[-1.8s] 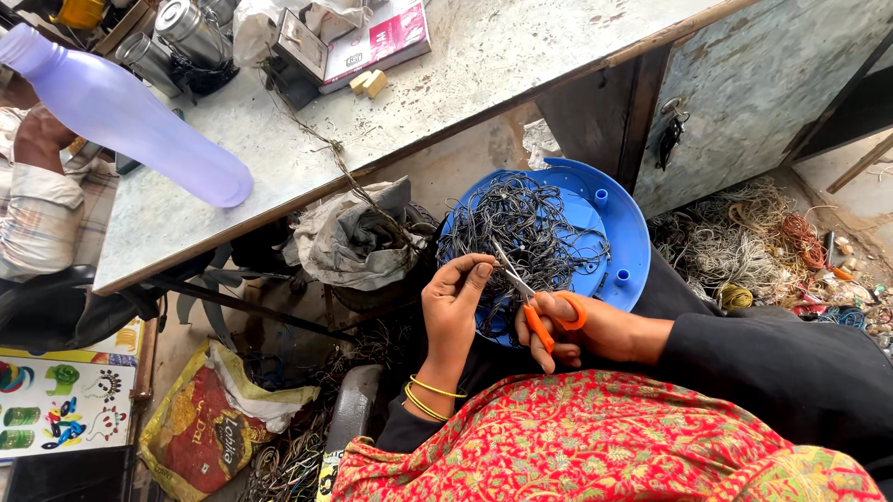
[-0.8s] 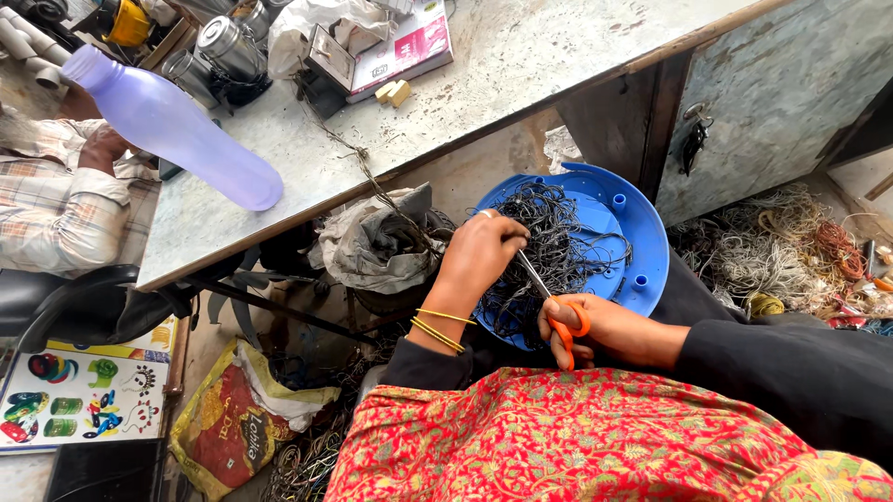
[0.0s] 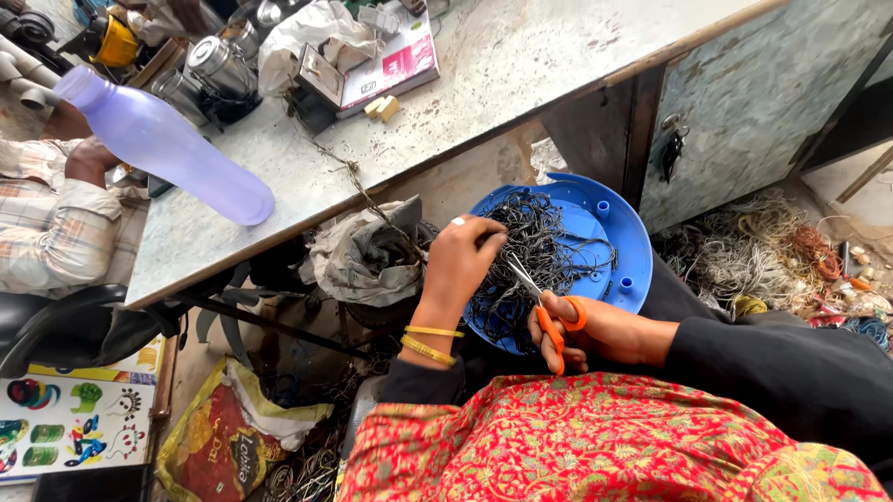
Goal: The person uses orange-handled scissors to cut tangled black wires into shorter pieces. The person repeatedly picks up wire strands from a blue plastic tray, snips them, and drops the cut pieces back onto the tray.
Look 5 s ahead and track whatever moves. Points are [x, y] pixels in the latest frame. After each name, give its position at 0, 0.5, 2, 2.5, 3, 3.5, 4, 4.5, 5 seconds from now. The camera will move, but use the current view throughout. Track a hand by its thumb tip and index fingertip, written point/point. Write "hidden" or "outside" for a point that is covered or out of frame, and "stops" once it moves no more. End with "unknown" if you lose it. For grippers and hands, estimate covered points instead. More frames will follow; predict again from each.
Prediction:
orange-handled scissors: [541, 300] [519, 295] [664, 234] [633, 249] [615, 294] [619, 282] [605, 286] [595, 294] [591, 297]
tangled bunch of black wires: [522, 254] [512, 246] [498, 252] [502, 243] [507, 252] [502, 255] stops
left hand: [502, 235]/[500, 226] [481, 256]/[482, 250] [595, 313]/[599, 300] [508, 273]/[513, 232] [507, 268]/[492, 228] [475, 282]/[451, 255] [430, 269]/[430, 260] [436, 292]/[438, 284] [458, 296]/[459, 277]
right hand: [548, 288]/[537, 337] [523, 282]/[525, 335] [665, 251]/[651, 271] [631, 275]/[626, 283] [607, 334]/[643, 314] [606, 319]/[635, 310] [600, 330]/[615, 314] [589, 335]/[600, 312] [586, 342]/[590, 313]

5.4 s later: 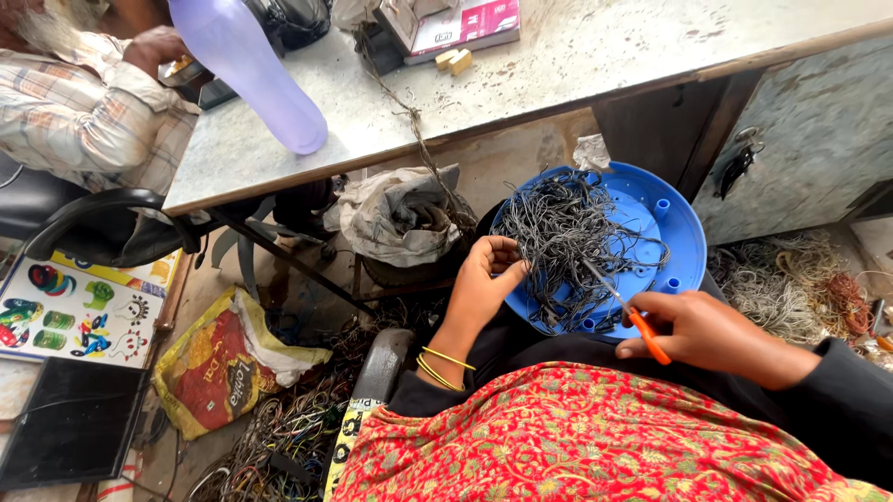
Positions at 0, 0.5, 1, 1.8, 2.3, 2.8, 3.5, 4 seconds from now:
orange-handled scissors: [629, 310] [624, 314] [627, 310] [618, 318] [614, 318] [616, 317] [620, 313] [628, 306]
tangled bunch of black wires: [561, 241] [569, 241] [573, 244] [573, 241] [574, 238] [576, 234] stops
left hand: [527, 266]/[516, 247] [533, 272]/[529, 249] [524, 256]/[527, 247] [546, 271]/[549, 258] [547, 281]/[556, 267] [562, 274]/[566, 256] [575, 285]/[569, 273] [574, 282]/[571, 271]

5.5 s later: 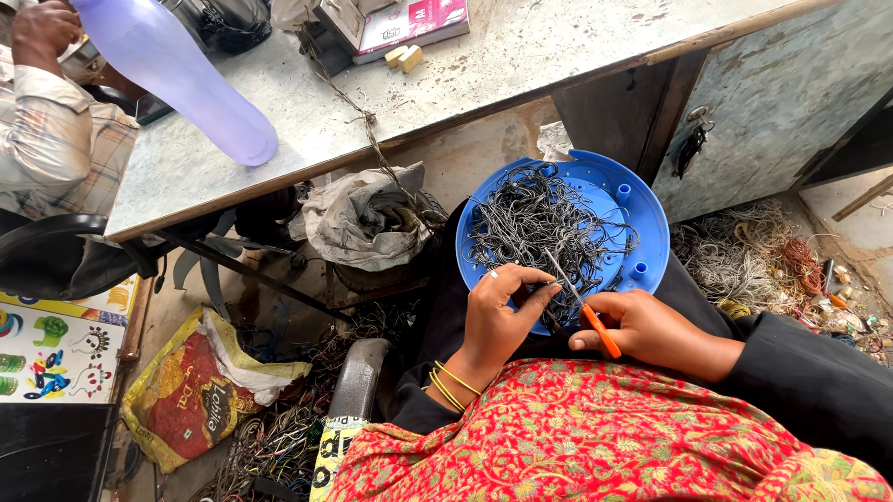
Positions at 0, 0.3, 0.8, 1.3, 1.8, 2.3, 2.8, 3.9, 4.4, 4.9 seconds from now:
orange-handled scissors: [582, 305] [588, 291] [583, 298] [584, 299] [588, 297] [606, 282] [661, 236] [689, 226] [665, 234] [672, 228]
tangled bunch of black wires: [539, 231] [530, 237] [530, 237] [530, 241] [538, 243] [554, 252] [550, 249] [538, 186] [583, 237] [572, 238]
left hand: [558, 288]/[548, 280] [471, 246]/[479, 249] [470, 264]/[464, 259] [491, 292]/[483, 244] [485, 255]/[484, 247] [488, 252]/[509, 240] [457, 257]/[441, 223] [473, 175]/[447, 168] [519, 237]/[516, 185] [540, 241]/[543, 198]
right hand: [574, 343]/[596, 338] [580, 325]/[590, 329] [576, 336]/[589, 337] [576, 338]/[587, 337] [580, 337]/[592, 335] [595, 319]/[607, 321] [642, 269]/[631, 257] [660, 258]/[650, 250] [639, 266]/[636, 257] [646, 263]/[640, 252]

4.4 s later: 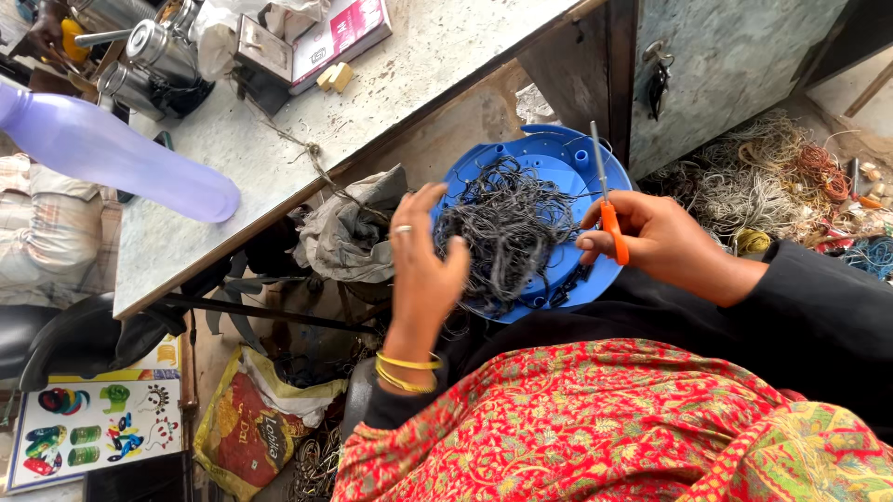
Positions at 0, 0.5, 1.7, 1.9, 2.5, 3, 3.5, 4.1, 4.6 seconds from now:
orange-handled scissors: [606, 202] [609, 195] [512, 260] [558, 215] [522, 233] [539, 248] [483, 263] [629, 185] [639, 172]
tangled bunch of black wires: [502, 233] [501, 232] [321, 232] [309, 228] [265, 238] [255, 238] [275, 239] [370, 228] [487, 232]
left hand: [459, 239]/[442, 190] [487, 236]/[476, 194] [267, 219]/[226, 210] [260, 217]/[221, 203] [211, 232]/[165, 221] [199, 235]/[155, 225] [217, 228]/[174, 218] [327, 211]/[290, 191] [444, 217]/[404, 169]
right hand: [585, 241]/[585, 231] [589, 237]/[586, 225] [520, 301]/[505, 272] [545, 255]/[529, 229] [516, 275]/[497, 239] [539, 293]/[528, 254] [491, 313]/[472, 268] [616, 230]/[600, 198] [616, 213]/[605, 181]

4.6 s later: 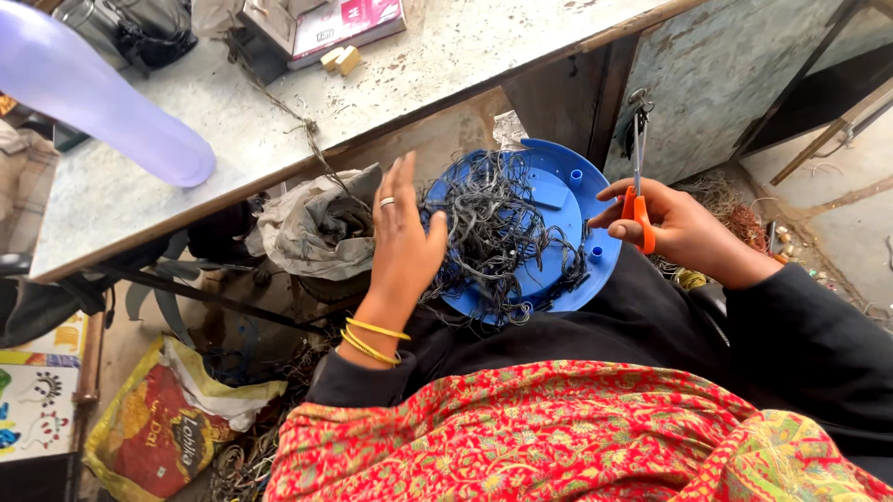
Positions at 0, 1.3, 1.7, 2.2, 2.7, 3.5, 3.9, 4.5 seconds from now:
orange-handled scissors: [638, 195] [580, 276] [584, 264] [592, 251] [587, 298] [568, 311] [566, 304] [582, 280]
tangled bunch of black wires: [486, 234] [473, 228] [472, 230] [464, 225] [466, 233] [459, 228] [456, 230] [466, 234]
left hand: [443, 214]/[410, 159] [498, 257]/[508, 254] [531, 268]/[522, 257] [550, 280]/[549, 265] [522, 261]/[519, 257] [515, 257]/[514, 254] [536, 273]/[535, 268] [492, 259]/[495, 222]
right hand: [613, 230]/[603, 200] [553, 310]/[542, 251] [556, 291]/[552, 245] [568, 274]/[569, 245] [577, 349]/[580, 320] [559, 359]/[563, 326] [554, 349]/[557, 325] [565, 305]/[573, 314]

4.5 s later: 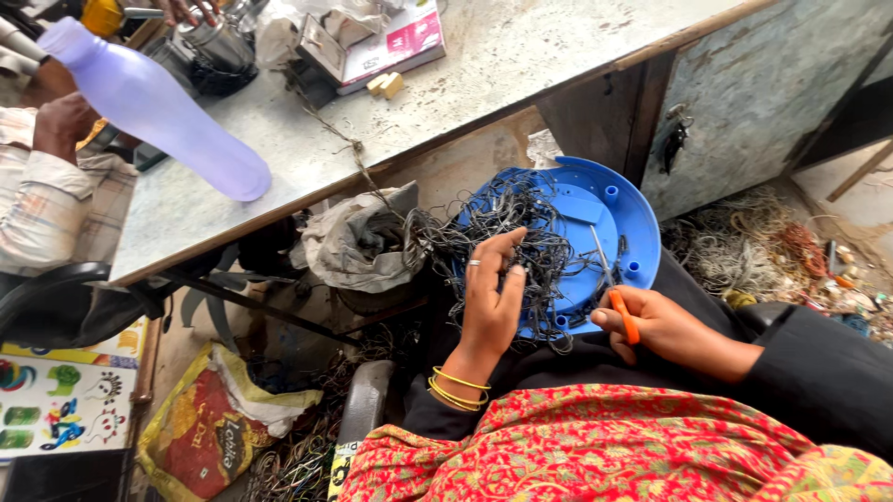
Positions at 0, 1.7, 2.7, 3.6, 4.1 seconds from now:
orange-handled scissors: [614, 290] hidden [631, 282] [667, 255] [609, 315]
tangled bunch of black wires: [497, 244] [515, 243] [500, 243] [494, 243] [493, 246]
left hand: [524, 268]/[526, 232] [598, 270]/[594, 258] [579, 306]/[595, 280] [579, 286]/[580, 288] [552, 271]/[556, 273]
right hand: [596, 315]/[605, 324] [661, 273]/[655, 261] [604, 309]/[604, 293] [632, 280]/[631, 254] [594, 354]/[596, 339]

